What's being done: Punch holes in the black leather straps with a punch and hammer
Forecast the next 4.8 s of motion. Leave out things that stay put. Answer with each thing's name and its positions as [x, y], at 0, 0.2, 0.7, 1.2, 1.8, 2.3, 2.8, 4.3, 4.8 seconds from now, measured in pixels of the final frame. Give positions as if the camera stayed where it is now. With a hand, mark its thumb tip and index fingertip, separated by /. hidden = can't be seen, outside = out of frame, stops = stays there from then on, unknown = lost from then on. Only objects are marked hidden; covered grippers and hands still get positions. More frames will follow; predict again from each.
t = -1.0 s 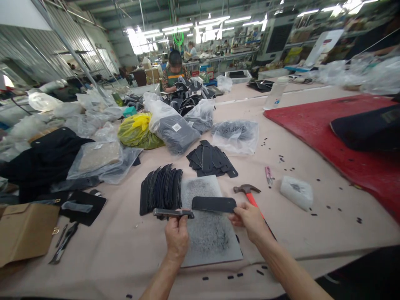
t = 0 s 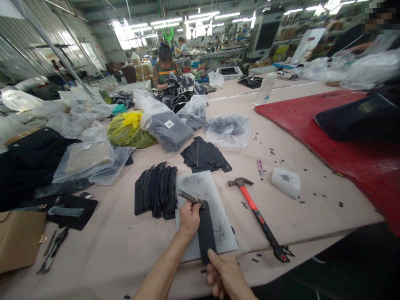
metal hole punch: [191, 198] [192, 200] [195, 202] [197, 202] [202, 201] [203, 200] [205, 200] stops
claw hammer with red and black handle: [256, 212] [256, 212] [256, 212] [256, 212] [256, 212] [250, 199] [252, 216] [304, 180] [259, 208]
right hand: [208, 252]/[213, 278] [213, 254]/[215, 256] [206, 256]/[202, 223] [205, 255]/[202, 221] [208, 249]/[204, 218] [242, 217]/[243, 206] [247, 214]/[248, 215] [282, 204]/[284, 215] [259, 208]/[263, 220]

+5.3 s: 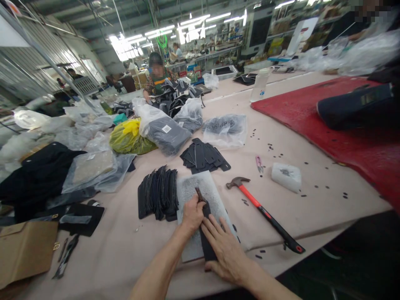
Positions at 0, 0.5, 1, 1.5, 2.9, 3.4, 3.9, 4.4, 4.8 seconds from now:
metal hole punch: [200, 196] [186, 200] [189, 202] [193, 205] [208, 209] stops
claw hammer with red and black handle: [261, 208] [261, 208] [261, 208] [261, 208] [256, 206] [259, 196] [271, 203] [254, 216] [258, 216]
black leather strap: [208, 235] [207, 215] [204, 201] [204, 200] stops
left hand: [200, 201]/[203, 202] [192, 205]/[196, 204] [196, 207]/[200, 204] [202, 209]/[206, 205] [206, 214]/[212, 212] stops
right hand: [206, 269]/[199, 226] [206, 244]/[201, 210] [213, 224]/[210, 204] [213, 220]/[210, 202] [256, 210]/[257, 207] [251, 204]/[254, 211] [261, 218]/[266, 228] [259, 219]/[272, 229] [257, 221]/[266, 230]

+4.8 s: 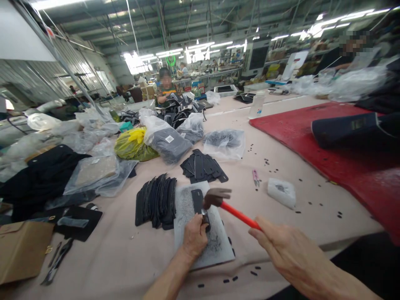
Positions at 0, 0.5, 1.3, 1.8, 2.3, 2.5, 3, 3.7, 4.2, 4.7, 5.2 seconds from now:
metal hole punch: [205, 217] [205, 216] [186, 212] [187, 214] [185, 224] [185, 227] [187, 232] [181, 230] [180, 230] [177, 226] [186, 208]
claw hammer with red and black handle: [252, 223] [256, 218] [252, 213] stops
black leather strap: [199, 207] [199, 207] [200, 207] [216, 198] [193, 168] hidden hidden hidden hidden hidden hidden
black leather strap: hidden hidden hidden hidden hidden [167, 208] [166, 210] [200, 214] [205, 224] [205, 230] [206, 236]
left hand: [204, 222]/[208, 220] [203, 223]/[207, 218] [189, 215]/[193, 212] [189, 219]/[193, 215] [187, 230]/[192, 226] [187, 233]/[191, 230] [187, 238]/[191, 235] [184, 233]/[191, 227] [185, 232]/[190, 227] [182, 229]/[187, 225] [192, 213]/[196, 211]
right hand: [250, 227]/[259, 237] [233, 219]/[228, 208] [202, 222]/[208, 203] [219, 199]/[222, 200] [175, 190]/[176, 194] [167, 209]/[167, 207] [167, 218]/[170, 218] [209, 234]/[208, 240] [213, 214]/[206, 205] unknown

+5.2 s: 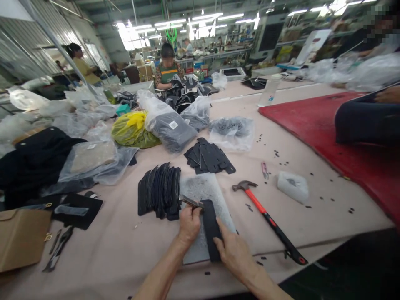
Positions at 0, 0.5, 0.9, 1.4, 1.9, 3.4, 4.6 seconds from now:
metal hole punch: [191, 202] [199, 201] [200, 200] [198, 201] [201, 201] [209, 199] [208, 200]
claw hammer with red and black handle: [264, 213] [264, 213] [264, 213] [264, 213] [264, 213] [256, 210] [254, 197]
left hand: [198, 207]/[202, 205] [205, 204]/[209, 201] [206, 203]/[210, 201] [206, 203]/[209, 200] [207, 204]/[211, 201] [207, 207]/[210, 208] [207, 206]/[210, 205]
right hand: [218, 238]/[218, 219] [220, 240]/[218, 219] [220, 240]/[218, 219] [221, 240]/[218, 219] [220, 240]/[218, 219] [266, 218]/[274, 224] [246, 209]/[246, 200]

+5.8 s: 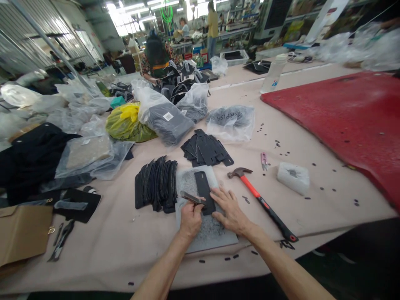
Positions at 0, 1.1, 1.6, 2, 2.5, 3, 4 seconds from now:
metal hole punch: [193, 198] [204, 202] [209, 202] [209, 199] [209, 201] [210, 199] [193, 192]
claw hammer with red and black handle: [260, 199] [260, 199] [257, 195] [256, 206] [274, 203] [306, 195] [255, 198]
left hand: [200, 203]/[204, 200] [206, 205]/[213, 202] [206, 207]/[212, 204] [206, 206]/[211, 207] [205, 206]/[210, 207] [206, 206]/[210, 208] [200, 196]/[204, 194]
right hand: [215, 214]/[210, 195] [216, 214]/[211, 194] [255, 199]/[256, 195] [248, 198]/[249, 204] [272, 223]/[279, 230] [277, 214]/[282, 222] [215, 212]/[210, 198]

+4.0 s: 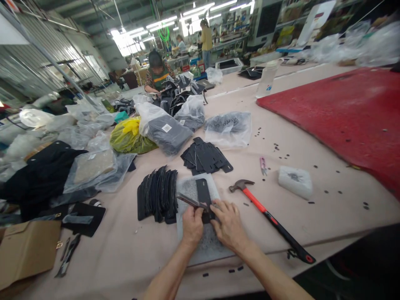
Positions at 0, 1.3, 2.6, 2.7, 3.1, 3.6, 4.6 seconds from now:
metal hole punch: [192, 203] [190, 217] hidden hidden [206, 207] [206, 208] [201, 208]
black leather strap: [204, 198] [206, 162] hidden hidden hidden hidden hidden
stack of black leather straps: [157, 194] [157, 194] [165, 204] stops
left hand: [199, 207]/[203, 204] [192, 226]/[194, 224] [205, 214]/[200, 221] [204, 214]/[199, 220] [207, 217]/[203, 221] [207, 219]/[204, 219] [203, 223]/[201, 220]
right hand: [215, 222]/[209, 208] [207, 173]/[214, 170] [150, 203]/[140, 202] [151, 204]/[143, 201] [155, 202]/[146, 199] stops

